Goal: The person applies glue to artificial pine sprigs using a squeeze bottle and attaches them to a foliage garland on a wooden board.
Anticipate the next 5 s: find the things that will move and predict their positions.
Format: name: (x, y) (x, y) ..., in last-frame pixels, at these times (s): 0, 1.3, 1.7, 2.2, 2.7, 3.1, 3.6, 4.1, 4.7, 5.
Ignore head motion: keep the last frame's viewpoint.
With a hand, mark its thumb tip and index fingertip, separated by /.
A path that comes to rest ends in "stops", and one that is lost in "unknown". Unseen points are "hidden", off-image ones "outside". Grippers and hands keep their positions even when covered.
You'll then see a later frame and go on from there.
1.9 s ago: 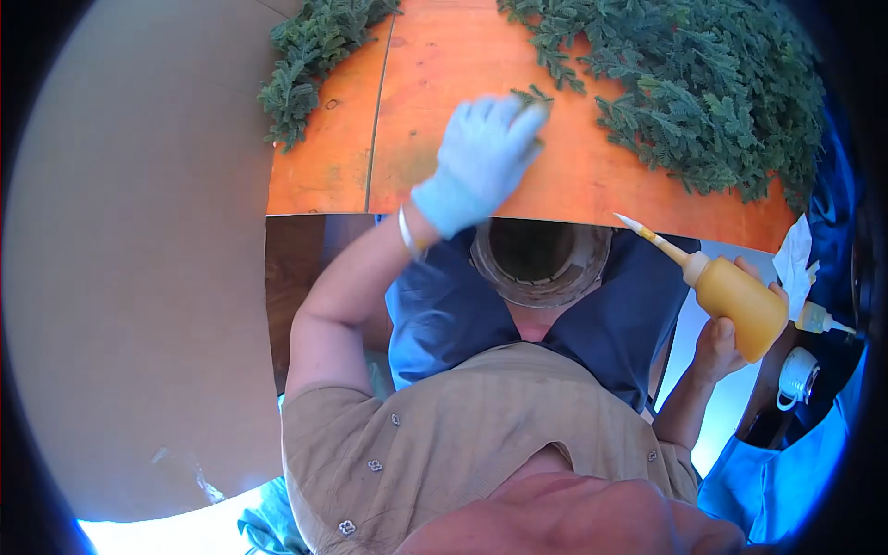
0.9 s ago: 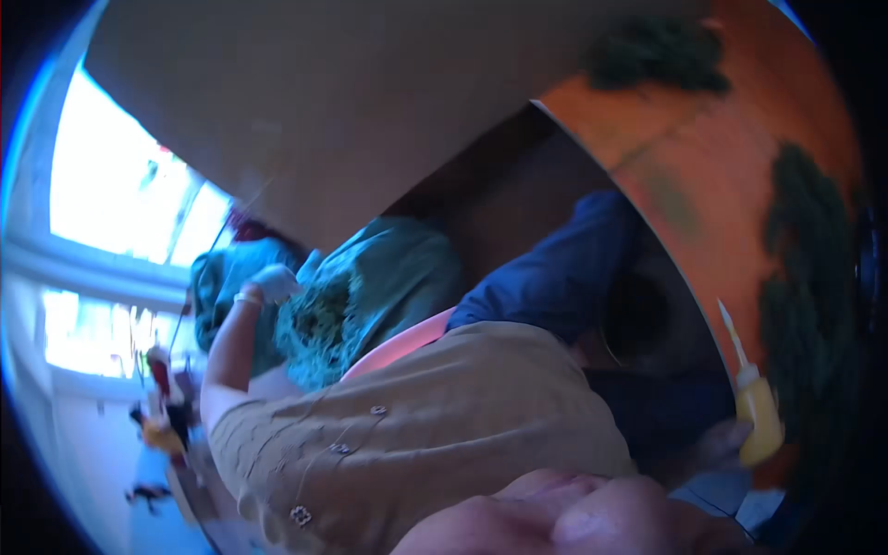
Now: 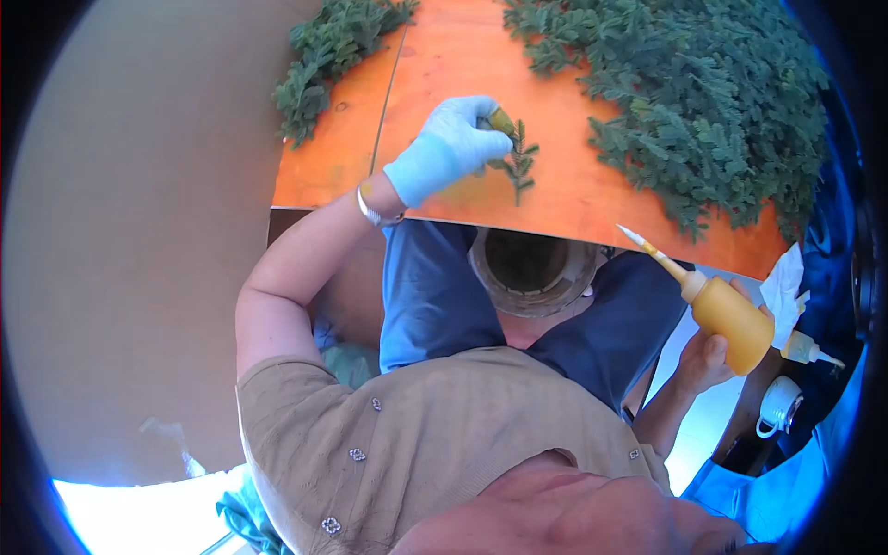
yellow glue squeeze bottle: (728, 321) (704, 257) (699, 257) (633, 223) (592, 198) (606, 215) (612, 223) (636, 230) (711, 308) (724, 333)
artificial pine sprig: (516, 164) (492, 142) (486, 180) (482, 173) (483, 176) (483, 176) (485, 176) (486, 175) (507, 253) hidden
left hand: (508, 148)/(509, 133) (481, 160)/(483, 136) (473, 188)/(487, 153) (486, 233)/(489, 186) (485, 234)/(487, 187) (487, 236)/(488, 186) (488, 235)/(488, 187) (486, 225)/(488, 186) (480, 282)/(499, 266) (565, 143)/(586, 118)
right hand: (721, 340)/(759, 300) (693, 279)/(740, 221) (687, 280)/(738, 222) (607, 255)/(676, 176) (561, 223)/(639, 153) (574, 241)/(654, 172) (585, 249)/(664, 182) (607, 249)/(684, 194) (698, 326)/(747, 282) (710, 350)/(757, 312)

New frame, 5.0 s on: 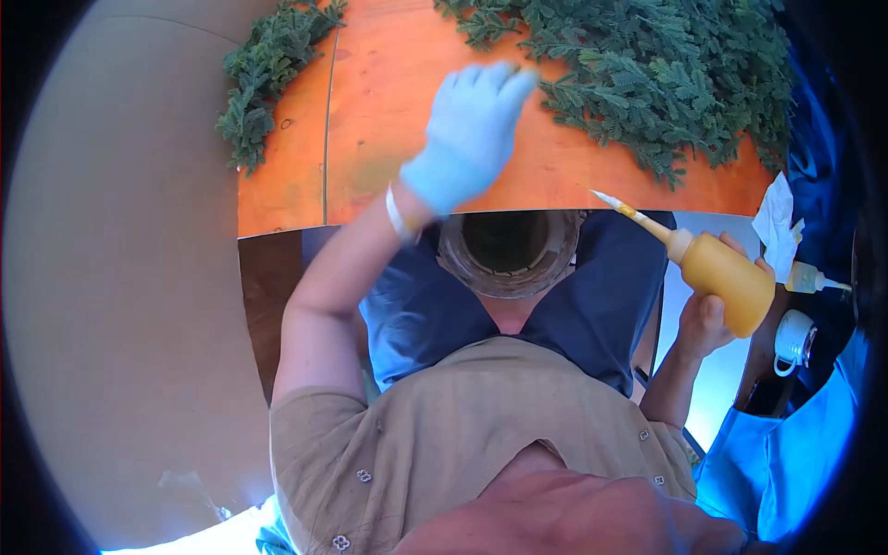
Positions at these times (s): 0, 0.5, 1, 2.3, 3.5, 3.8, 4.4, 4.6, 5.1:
yellow glue squeeze bottle: (724, 280) (736, 282) (707, 247) (588, 181) (537, 182) (521, 180) (574, 205) (600, 214) (684, 274)
artificial pine sprig: hidden (418, 86) (367, 164) (418, 184) (416, 184) (414, 184) (416, 184) (420, 182) hidden
left hand: (514, 110)/(530, 80) (410, 116)/(401, 123) (402, 196)/(398, 170) (427, 240)/(430, 200) (416, 227)/(417, 195) (415, 226)/(416, 196) (401, 220)/(416, 195) (401, 212)/(416, 193) (414, 184)/(423, 162)
right hand: (713, 302)/(756, 251) (730, 303)/(764, 255) (697, 270)/(737, 214) (569, 219)/(621, 119) (511, 221)/(577, 118) (493, 219)/(554, 114) (547, 238)/(617, 143) (573, 243)/(645, 157) (670, 296)/(722, 233)

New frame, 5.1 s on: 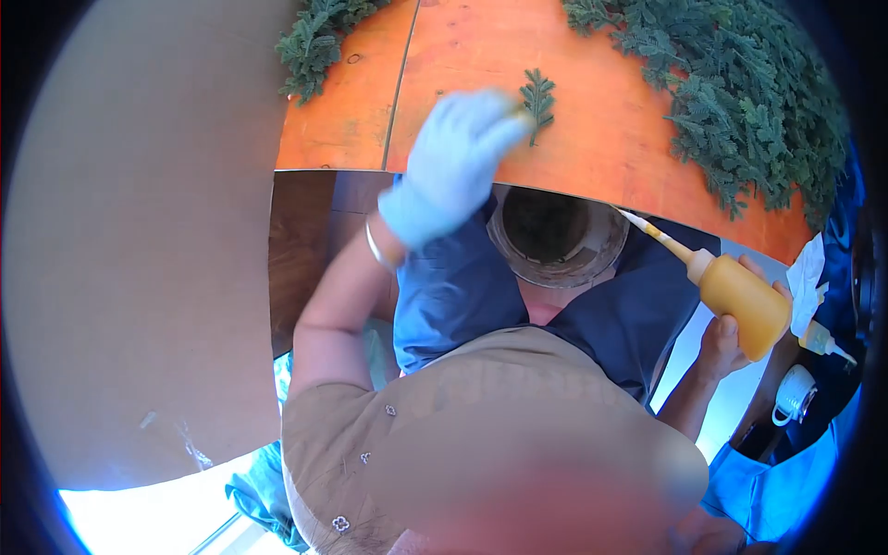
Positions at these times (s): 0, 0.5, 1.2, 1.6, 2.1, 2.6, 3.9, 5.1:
yellow glue squeeze bottle: (742, 302) (750, 255) (700, 187) (677, 178) (693, 206) (708, 237) (754, 189) (763, 257)
artificial pine sprig: (537, 103) (547, 144) (545, 131) (546, 132) (547, 132) (546, 133) hidden hidden
left hand: (505, 146)/(524, 126) (556, 195)/(560, 156) (547, 204)/(546, 144) (546, 200)/(547, 144) (536, 171)/(541, 141) (538, 157)/(543, 141) outside (478, 159)/(476, 125)
right hand: (732, 320)/(777, 273) (737, 276)/(784, 222) (669, 207)/(746, 155) (639, 199)/(724, 140) (654, 223)/(741, 169) (675, 250)/(754, 204) (771, 209)/(764, 170) (774, 286)/(782, 226)

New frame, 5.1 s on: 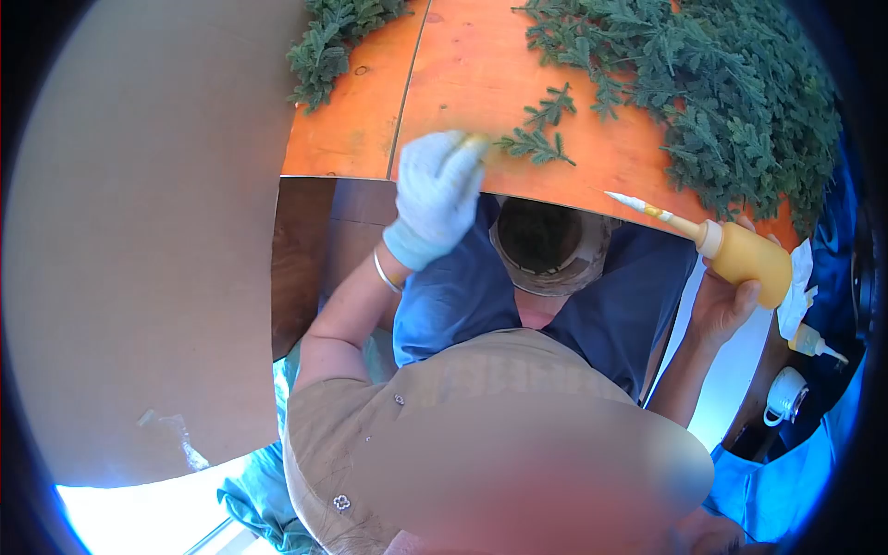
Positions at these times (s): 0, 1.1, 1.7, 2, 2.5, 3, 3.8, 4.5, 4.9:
yellow glue squeeze bottle: (746, 261) (750, 222) (752, 224) (758, 238) (732, 246) (750, 259) (751, 264) (701, 200) (739, 221)
artificial pine sprig: (534, 146) (550, 150) (556, 153) (548, 157) (542, 160) (553, 154) (567, 167) (551, 165) (548, 160)
left hand: (479, 171)/(479, 140) (554, 205)/(562, 160) (568, 207)/(572, 156) (551, 221)/(565, 178) (533, 224)/(545, 174) (553, 210)/(548, 157) (538, 207)/(562, 180) (535, 217)/(558, 185) (538, 214)/(538, 176)
right hand: (757, 286)/(766, 232) (747, 246)/(772, 193) (750, 249)/(781, 200) (755, 262)/(785, 214) (720, 275)/(761, 216) (743, 284)/(780, 235) (740, 291)/(777, 238) (689, 222)/(730, 162) (732, 241)/(767, 188)

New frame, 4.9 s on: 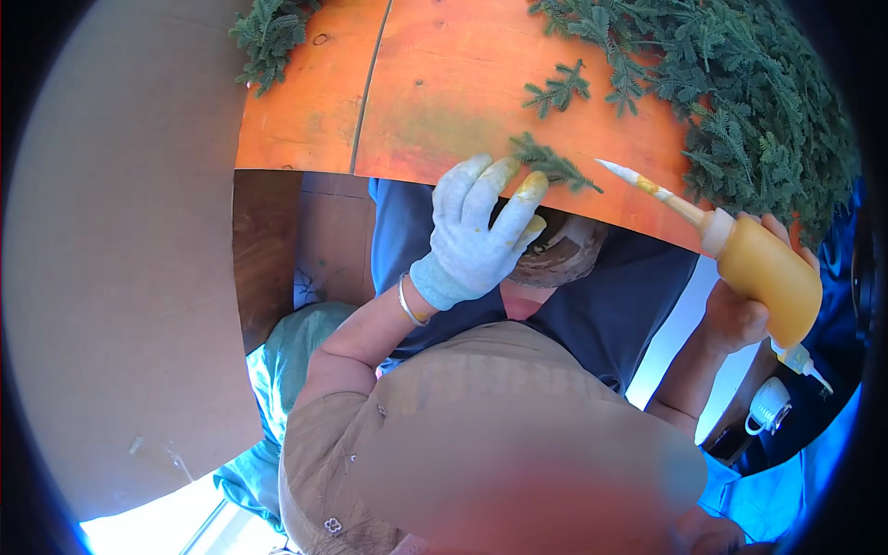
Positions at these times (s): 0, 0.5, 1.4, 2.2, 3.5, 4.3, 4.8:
yellow glue squeeze bottle: (767, 276) (752, 280) (691, 282) (718, 312) (706, 312) (746, 344) (746, 357)
artificial pine sprig: (552, 164) (559, 154) (558, 152) (561, 153) (562, 155) (575, 191) hidden
artificial pine sprig: (558, 90) (558, 90) (558, 90) (558, 90) (558, 90) (558, 90) (575, 86)
left hand: (534, 223)/(538, 183) (551, 226)/(567, 178) (545, 217)/(566, 175) (533, 197)/(563, 172) (524, 188)/(565, 172) (529, 222)/(555, 211) (564, 112)/(578, 87)
right hand: (759, 309)/(800, 238) (732, 315)/(785, 241) (639, 310)/(750, 264) (676, 332)/(766, 293) (665, 336)/(754, 294) (731, 365)/(774, 324) (730, 384)/(778, 341)

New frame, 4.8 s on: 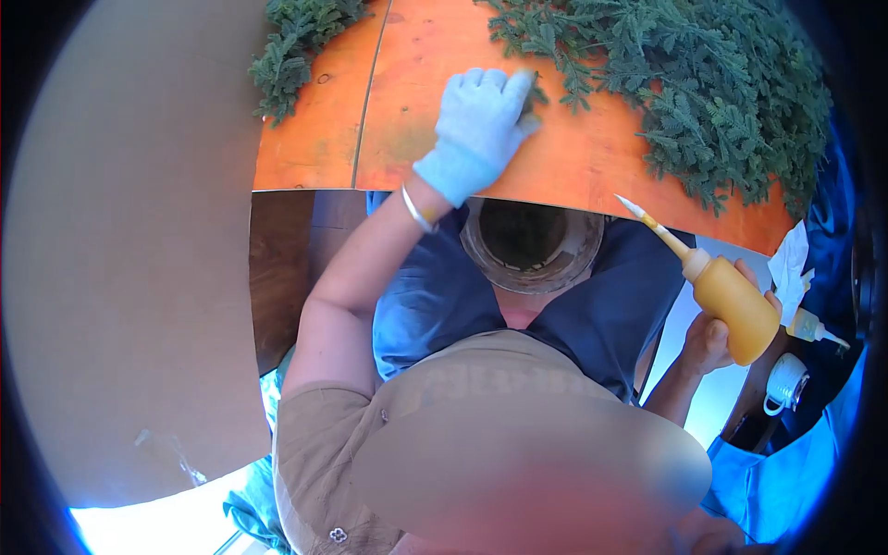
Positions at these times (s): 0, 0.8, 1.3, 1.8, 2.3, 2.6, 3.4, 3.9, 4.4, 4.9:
yellow glue squeeze bottle: (734, 305) (714, 243) (650, 198) (646, 210) (679, 236) (693, 249) (702, 262) (730, 356) (780, 306) (764, 227)
artificial pine sprig: (531, 94) (520, 144) (521, 143) (518, 143) (522, 144) (525, 146) (529, 146) hidden hidden hidden
artificial pine sprig: hidden hidden hidden hidden hidden hidden hidden hidden (538, 105) (484, 137)
left hand: (521, 116)/(528, 92) (508, 195)/(521, 147) (505, 196)/(522, 152) (504, 199)/(513, 153) (512, 185)/(515, 156) (515, 178)/(520, 156) (517, 169)/(520, 152) (549, 225)/(544, 196) (492, 120)/(503, 111) (454, 168)/(456, 142)
right hand: (720, 331)/(767, 286) (696, 276)/(750, 212) (610, 230)/(699, 165) (607, 241)/(693, 173) (644, 263)/(726, 205) (662, 271)/(739, 221) (675, 276)/(749, 234) (703, 365)/(771, 339) (765, 327)/(811, 291) (756, 251)/(791, 193)

